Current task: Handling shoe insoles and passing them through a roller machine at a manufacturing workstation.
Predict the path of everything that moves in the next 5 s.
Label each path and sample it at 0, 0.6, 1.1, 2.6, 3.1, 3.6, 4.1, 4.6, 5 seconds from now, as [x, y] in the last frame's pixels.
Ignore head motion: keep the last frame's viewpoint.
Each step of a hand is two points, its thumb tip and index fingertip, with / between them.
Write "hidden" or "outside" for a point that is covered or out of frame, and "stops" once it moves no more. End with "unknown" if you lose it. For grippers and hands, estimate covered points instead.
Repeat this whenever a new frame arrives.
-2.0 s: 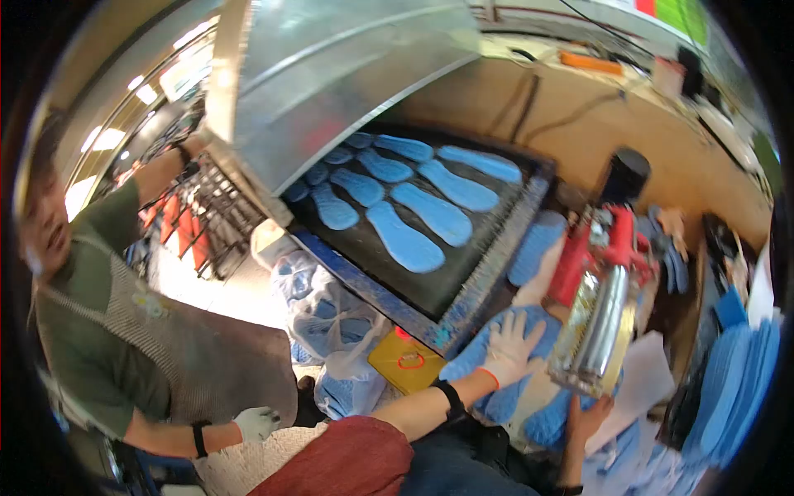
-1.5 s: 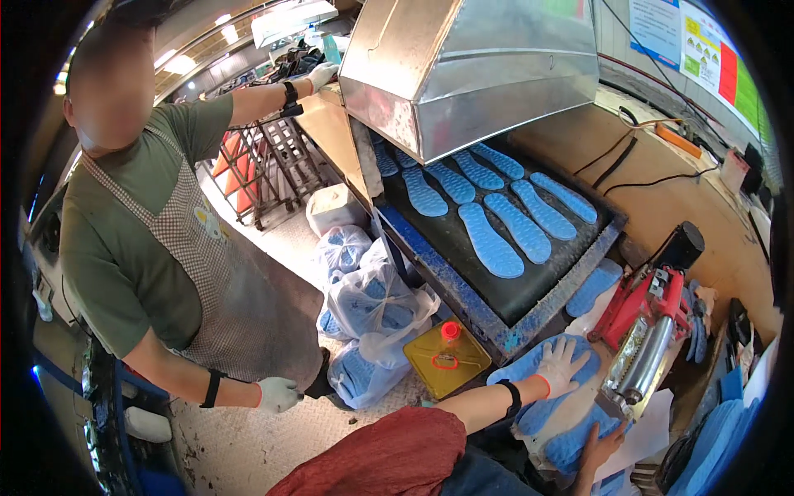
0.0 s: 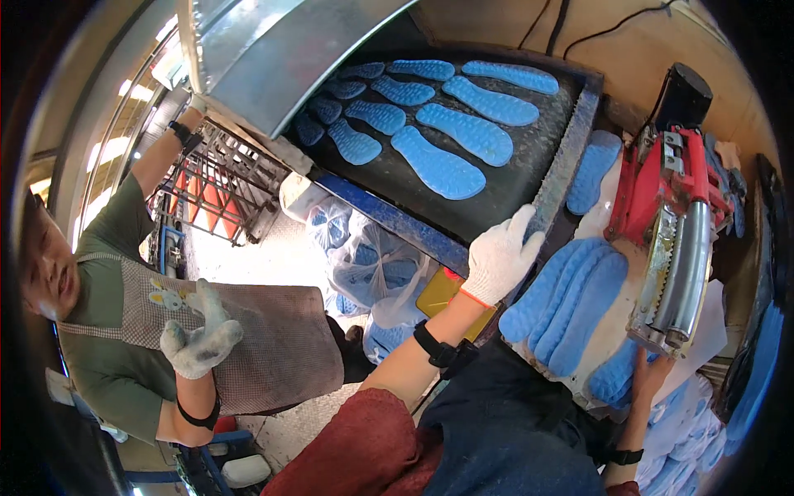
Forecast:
left hand: [536, 237]/[529, 208] [534, 240]/[517, 192] [536, 239]/[527, 190] [522, 231]/[510, 187] [532, 237]/[518, 197] [519, 230]/[505, 188] [534, 235]/[529, 218] [541, 235]/[526, 239] [541, 235]/[529, 236]
right hand: [643, 346]/[668, 337] [643, 349]/[668, 340] [643, 347]/[669, 338] [628, 341]/[666, 323] [636, 338]/[655, 321] [627, 335]/[655, 319] [637, 341]/[657, 325] stops

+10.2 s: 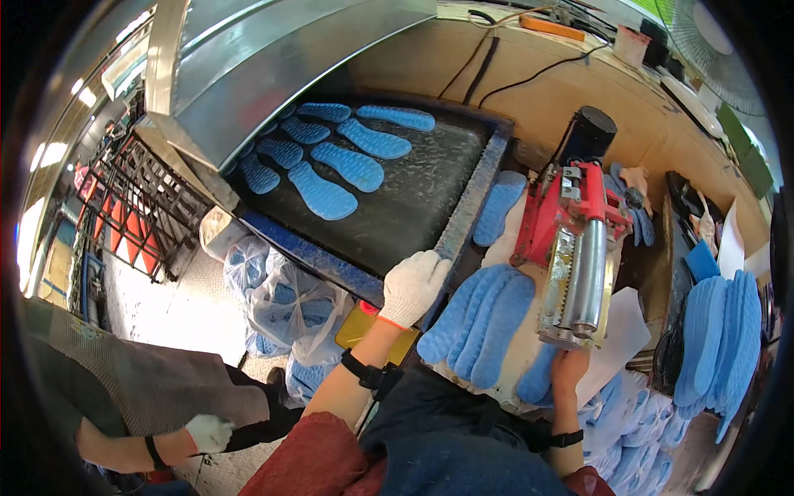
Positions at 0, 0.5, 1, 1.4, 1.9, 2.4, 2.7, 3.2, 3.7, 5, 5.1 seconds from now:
blue insole with a yellowish stain: [502, 329] [502, 329] [502, 329] [502, 329] [522, 369] [564, 248] [550, 261] [494, 295] [541, 253] [532, 270] [534, 270]
left hand: [444, 265]/[438, 266] [447, 263]/[437, 266] [444, 261]/[435, 264] [449, 265]/[442, 267] [515, 336]/[512, 316] [540, 260]/[561, 234] [529, 267]/[551, 248] [483, 272]/[498, 241] [559, 257]/[560, 241] [525, 253]/[524, 236] [530, 254]/[530, 239]
right hand: [564, 345]/[570, 334] [566, 341]/[570, 338] [560, 347]/[568, 331] [583, 343]/[586, 334] [534, 364]/[533, 344] [555, 345]/[557, 346] [580, 335]/[587, 325] [553, 339]/[556, 339] [557, 353]/[561, 340] [543, 359]/[545, 358] [543, 359]/[546, 359]

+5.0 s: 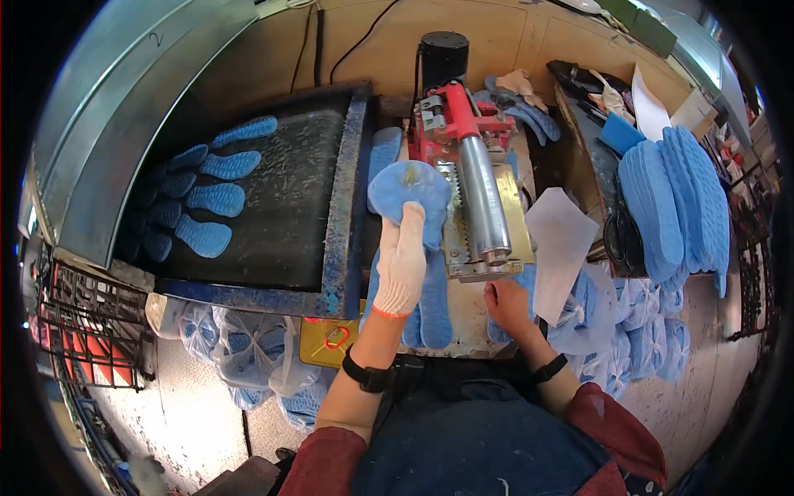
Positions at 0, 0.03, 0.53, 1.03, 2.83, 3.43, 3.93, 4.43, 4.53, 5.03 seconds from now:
blue insole with a yellowish stain: [416, 217] [417, 216] [387, 283] [470, 295] [281, 236] stops
blue foam insole: [515, 298] [515, 298] [515, 298] hidden [541, 208] [464, 204] [393, 267] [272, 196] [292, 184] [273, 186]
blue foam insole: hidden hidden hidden hidden [505, 306] [505, 306] [505, 306] [505, 306] [543, 236] [506, 193]
left hand: [395, 206]/[393, 188] [401, 204]/[400, 188] [341, 248]/[360, 231] [367, 306]/[376, 254] [242, 228]/[250, 224] [405, 178]/[419, 165] [350, 245]/[370, 223] [256, 184]/[252, 175] [266, 185]/[263, 170] [412, 157]/[408, 118]
right hand: [488, 290]/[491, 288] [489, 290]/[491, 288] [472, 299]/[468, 290] [497, 322]/[481, 296] [554, 221]/[549, 195] [512, 272]/[525, 250] [506, 285]/[516, 267] [511, 272]/[514, 256] [537, 258]/[538, 243] [533, 240]/[539, 208]

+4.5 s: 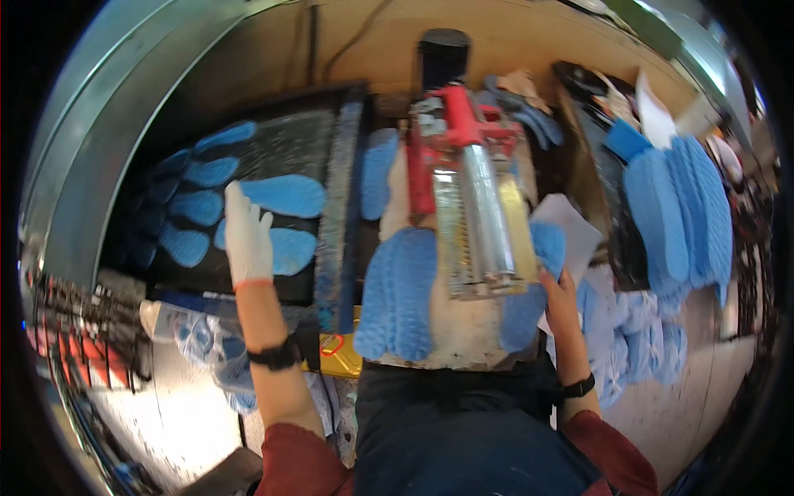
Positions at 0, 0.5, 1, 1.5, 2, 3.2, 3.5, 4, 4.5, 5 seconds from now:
blue foam insole: [280, 195] [256, 201] stops
blue foam insole: [546, 252] [518, 216] [413, 298] [294, 145] [269, 155] stops
blue foam insole: [414, 293] [414, 293] [436, 290] [454, 288] [524, 200] [298, 119] [299, 113] [294, 121] stops
blue foam insole: [387, 295] [387, 295] [387, 295] [387, 295] [387, 295] [387, 295] [387, 295] [401, 271] [419, 291] [426, 322]
left hand: [252, 199]/[249, 182] [408, 178]/[403, 127] [364, 274]/[407, 272] [247, 150]/[265, 135] [395, 153]/[386, 116] [281, 110]/[293, 111] [287, 104]/[300, 104] [409, 275]/[367, 246] [398, 260]/[379, 235] [415, 262]/[405, 241]
right hand: [539, 273]/[540, 256] [538, 261]/[547, 228] [426, 290]/[429, 266] [463, 289]/[468, 268] [553, 214]/[536, 192] [495, 301]/[504, 277] [502, 308]/[504, 290] [506, 290]/[533, 263] [487, 279]/[518, 253] [486, 281]/[515, 256]

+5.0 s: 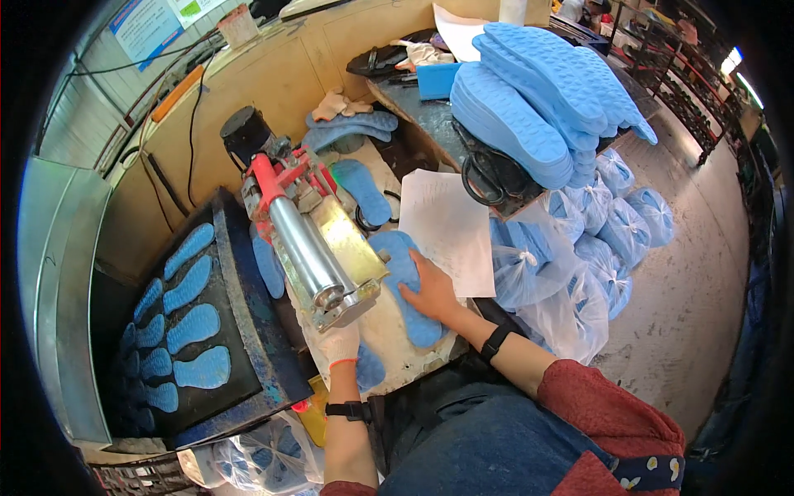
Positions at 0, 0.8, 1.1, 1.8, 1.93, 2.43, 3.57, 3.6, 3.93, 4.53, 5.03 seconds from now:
white paper sheet: [447, 231] [447, 231] [447, 231] [447, 231] [447, 231] [447, 231] [462, 224] [469, 221] [426, 220] [422, 215] [411, 182]
left hand: [342, 305]/[326, 293] [350, 302]/[334, 290] [342, 306]/[326, 291] [347, 315]/[335, 310] [344, 304]/[327, 292] [347, 299]/[325, 289] [354, 307]/[321, 297] [357, 305]/[325, 293] [369, 319]/[358, 303] [380, 222]/[363, 206] [399, 212]/[389, 201]
right hand: [403, 286]/[415, 249] [412, 283]/[424, 246] [404, 287]/[416, 250] [402, 287]/[412, 249] [415, 284]/[425, 250] [419, 277]/[425, 247] [476, 223]/[487, 215] [479, 220]/[487, 209] [461, 211]/[466, 203] [472, 210]/[471, 191] [428, 182]/[429, 177]

